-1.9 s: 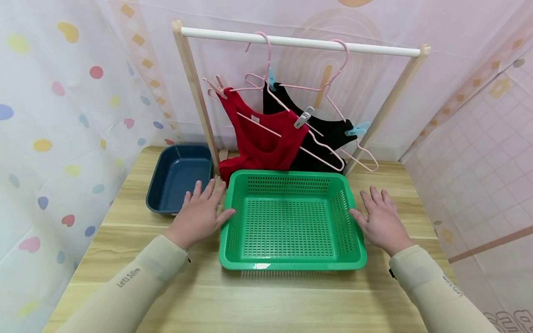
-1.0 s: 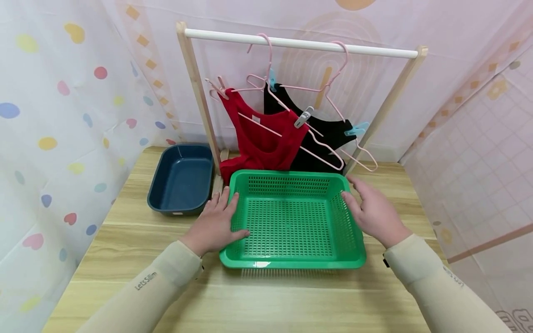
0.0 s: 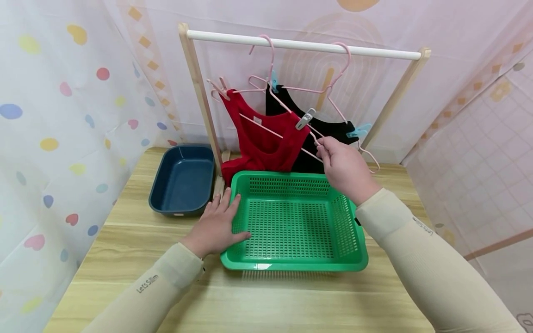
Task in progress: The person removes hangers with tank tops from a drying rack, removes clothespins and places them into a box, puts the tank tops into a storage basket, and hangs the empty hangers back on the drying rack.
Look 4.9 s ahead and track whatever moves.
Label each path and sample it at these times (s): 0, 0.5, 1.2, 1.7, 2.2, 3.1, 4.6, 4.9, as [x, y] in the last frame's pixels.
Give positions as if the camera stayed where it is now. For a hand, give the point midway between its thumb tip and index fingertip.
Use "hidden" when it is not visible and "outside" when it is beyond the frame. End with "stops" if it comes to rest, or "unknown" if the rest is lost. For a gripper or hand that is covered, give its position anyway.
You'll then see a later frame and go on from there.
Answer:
pink wire hanger: [273, 101] [275, 100] [286, 88] [298, 94] [316, 106] [325, 154] [326, 189] [326, 189]
red tank top: [265, 143] [267, 144] [273, 140] [278, 141] [285, 148] [286, 174] [289, 193] [288, 192]
pink clothespin: [222, 90] [222, 90] [233, 73] [241, 74] [247, 90] [262, 138] [270, 182] [271, 183]
gray clothespin: [305, 119] [309, 118] [328, 115] [342, 124] [356, 144] [367, 188] [365, 208] [365, 209]
right hand: [303, 149] [311, 146] [327, 145] [337, 153] [347, 171] [357, 209] [361, 231] [361, 231]

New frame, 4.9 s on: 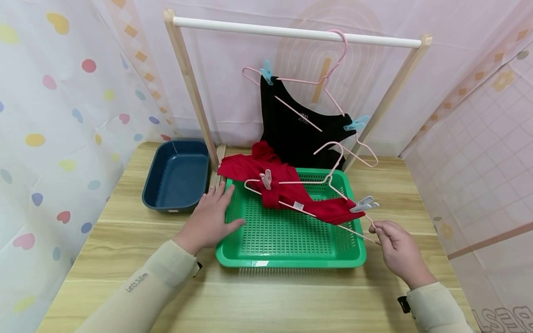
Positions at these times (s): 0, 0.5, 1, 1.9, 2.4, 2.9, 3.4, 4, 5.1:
pink wire hanger: [324, 185] [321, 187] [319, 191] [316, 188] [321, 186] [321, 194] stops
red tank top: [285, 189] [285, 190] [284, 190] [284, 188] [286, 184] [284, 199] [278, 205] stops
pink clothespin: [266, 179] [265, 182] [260, 185] [258, 183] [259, 180] [258, 192] stops
left hand: [227, 201] [226, 167] [235, 166] [231, 159] [238, 149] [245, 173] [237, 163] [236, 162] [245, 171]

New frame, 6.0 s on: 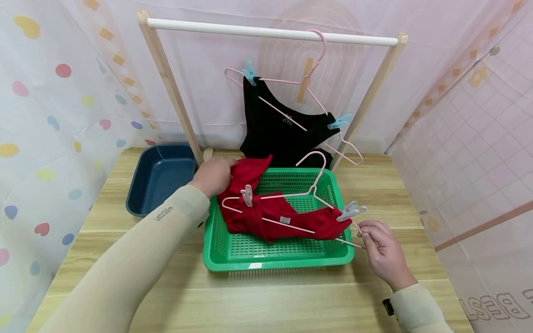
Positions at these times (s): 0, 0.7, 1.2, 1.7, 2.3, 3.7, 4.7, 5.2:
pink wire hanger: [310, 196] [310, 196] [310, 196] [310, 196] [310, 196] [307, 196] [297, 190] [295, 188]
pink clothespin: [247, 195] [247, 195] [248, 194] [248, 195] [248, 195] [245, 195] [237, 191] [234, 190]
gray clothespin: [351, 212] [351, 212] [352, 212] [351, 212] [351, 213] [349, 212] [339, 204] [337, 201]
left hand: [223, 170] [227, 168] [231, 185] [229, 174] [234, 178] [231, 183] [230, 194] [227, 193]
right hand: [347, 233] [347, 234] [347, 234] [348, 234] [347, 234] [345, 234] [337, 225] [333, 219]

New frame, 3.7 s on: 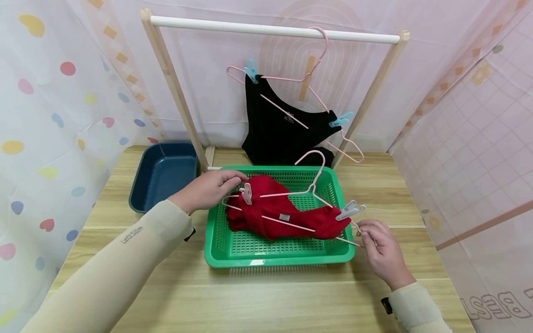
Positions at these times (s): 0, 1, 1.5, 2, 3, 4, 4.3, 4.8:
pink wire hanger: [308, 194] [299, 188] [296, 187] [292, 188] stops
pink clothespin: [247, 193] [238, 189] [236, 188] [233, 188] stops
gray clothespin: [350, 211] [340, 203] [338, 200] stops
left hand: [232, 181] [231, 192] [228, 191] [225, 192] stops
right hand: [346, 232] [338, 224] [334, 218] [330, 217] stops

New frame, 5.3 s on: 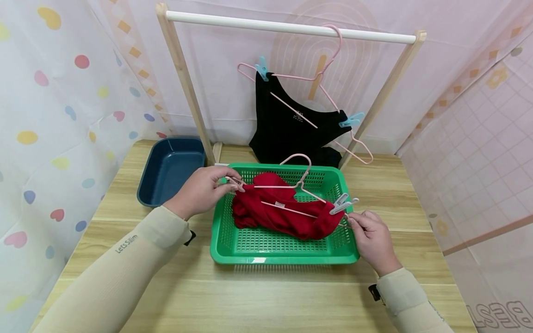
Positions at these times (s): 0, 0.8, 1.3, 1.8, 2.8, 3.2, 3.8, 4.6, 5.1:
pink clothespin: [236, 184] [225, 173] [204, 166] [189, 169] [185, 181] [183, 184] [183, 189] stops
left hand: [228, 185] [216, 174] [196, 167] [174, 176] [170, 179] [169, 182] [169, 187] stops

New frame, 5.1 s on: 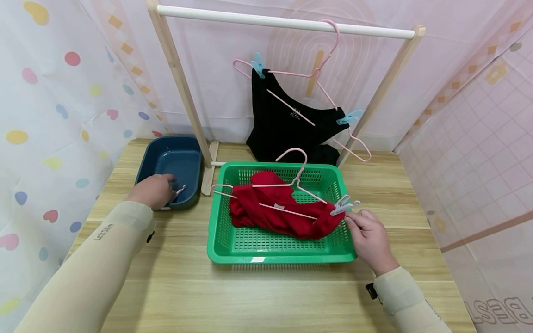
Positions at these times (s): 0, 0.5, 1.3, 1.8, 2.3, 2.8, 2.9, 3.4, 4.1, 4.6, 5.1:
pink wire hanger: [295, 187] [295, 187] [285, 183] [278, 181] [278, 177] stops
red tank top: [279, 209] [279, 209] [278, 207] [283, 204] [258, 193] [263, 193] stops
gray clothespin: [344, 205] [344, 205] [338, 201] [333, 198] [333, 197] [340, 196] [341, 197] [338, 201] stops
left hand: [165, 186] [172, 175] [214, 190] [265, 215] [308, 202] [325, 199] [326, 198] [324, 203] [319, 206] stops
right hand: [329, 215] [329, 216] [326, 210] [322, 208] stops

